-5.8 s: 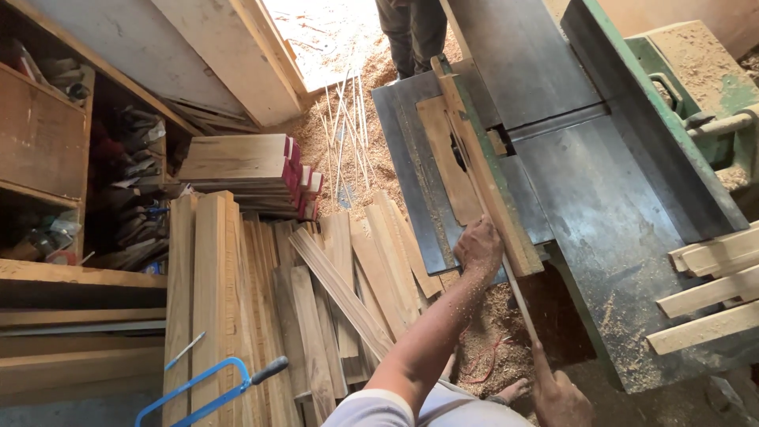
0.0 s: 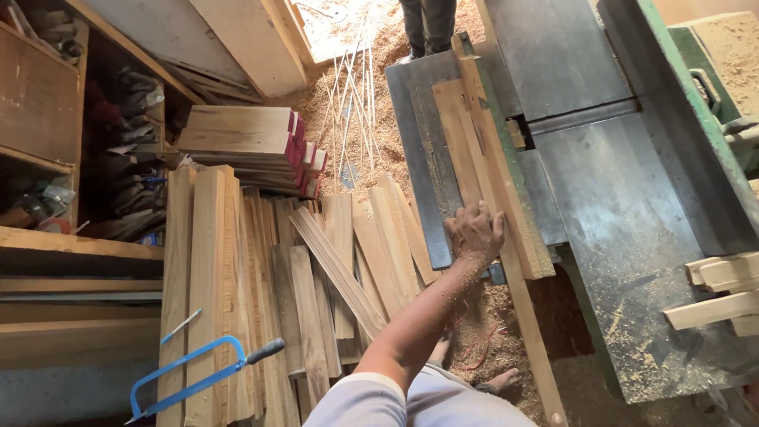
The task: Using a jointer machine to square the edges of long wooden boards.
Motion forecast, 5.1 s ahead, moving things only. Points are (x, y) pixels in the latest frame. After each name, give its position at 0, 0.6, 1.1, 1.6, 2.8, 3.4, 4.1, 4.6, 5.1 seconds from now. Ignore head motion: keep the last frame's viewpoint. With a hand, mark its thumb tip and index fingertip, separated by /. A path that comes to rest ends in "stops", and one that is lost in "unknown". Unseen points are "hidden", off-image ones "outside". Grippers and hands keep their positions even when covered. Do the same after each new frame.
long wooden board: (503, 255) (503, 244) (496, 222) (486, 194) (476, 169) (466, 138) (455, 102) (448, 66) (436, 33)
left hand: (500, 215)/(481, 204) (501, 218)/(482, 207) (500, 217)/(482, 207) (500, 217)/(483, 206) (498, 213)/(482, 206) (497, 211)/(480, 201) (486, 205)/(478, 195) (474, 175)/(474, 170) (429, 183)/(428, 172)

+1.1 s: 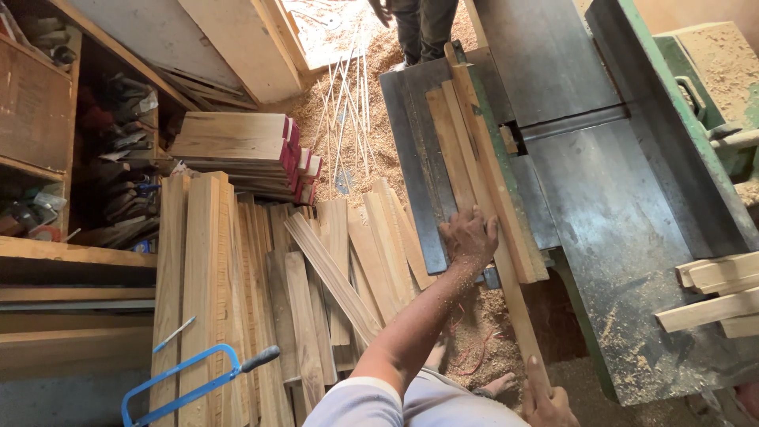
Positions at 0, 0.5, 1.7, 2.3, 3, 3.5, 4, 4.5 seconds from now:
long wooden board: (491, 225) (481, 198) (471, 173) (461, 143) (449, 108) (442, 72) (431, 41) (431, 41)
left hand: (495, 220)/(477, 211) (495, 220)/(478, 210) (493, 217)/(477, 210) (492, 215)/(475, 206) (481, 209)/(473, 199) (469, 180)/(468, 174) (424, 187)/(424, 177) (414, 225)/(414, 228)
right hand: (526, 388)/(534, 363) (517, 354)/(528, 322) (508, 335)/(518, 299) (534, 378)/(541, 350) (537, 394)/(540, 372) unknown

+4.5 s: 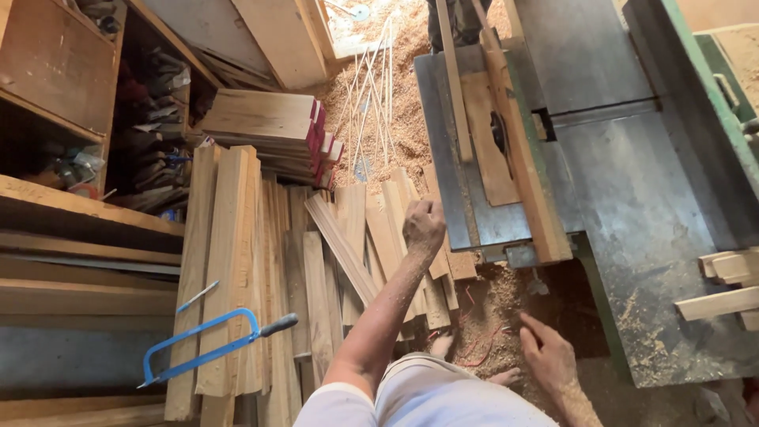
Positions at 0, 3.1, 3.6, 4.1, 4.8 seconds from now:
long wooden board: (453, 77) (529, 267) (527, 251) (523, 228) (511, 180)
left hand: (434, 201)/(434, 205) (517, 208)/(506, 198) stops

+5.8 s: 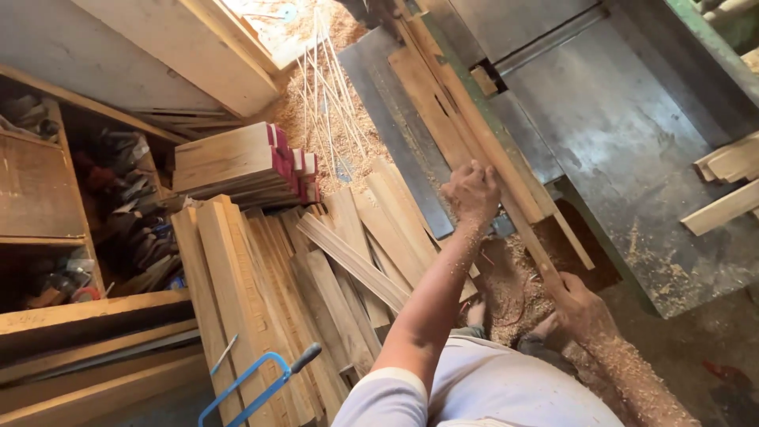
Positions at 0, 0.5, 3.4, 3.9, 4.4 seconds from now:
long wooden board: (472, 148) (468, 144) (563, 242) stops
narrow wooden strip: (573, 240) (573, 240) (512, 231) (498, 214) (481, 180)
right hand: (552, 297)/(544, 263) (540, 267)/(531, 241) unknown

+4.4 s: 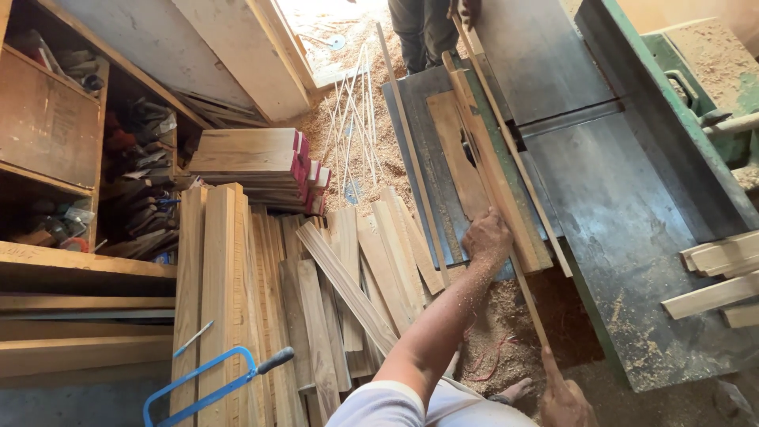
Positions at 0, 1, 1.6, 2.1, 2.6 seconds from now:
long wooden board: (510, 142) (510, 142) (510, 142) (510, 142) (547, 274)
narrow wooden strip: (498, 219) (488, 191) (492, 190) (489, 175) (482, 162)
right hand: (548, 384)/(548, 349) (533, 338)/(535, 303) (531, 333)/(531, 299) (535, 300)/(536, 274) (553, 279)/(560, 271)

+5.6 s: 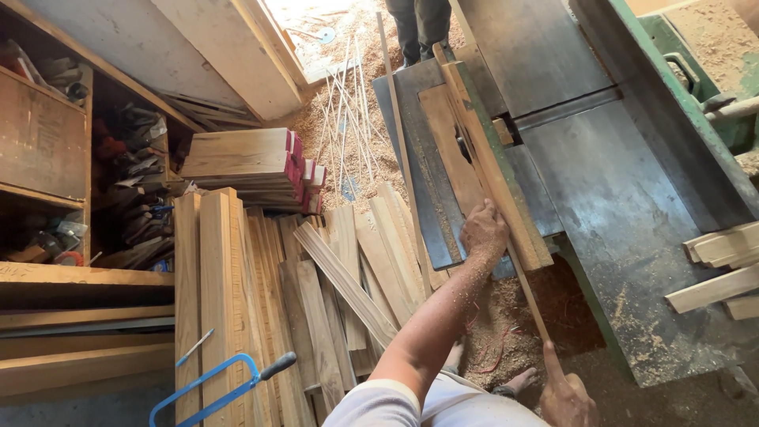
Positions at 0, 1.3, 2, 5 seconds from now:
long wooden board: (504, 237) (482, 184) (476, 172) hidden
right hand: (553, 378)/(552, 341) (528, 314)/(531, 283) (467, 319)/(467, 302) unknown

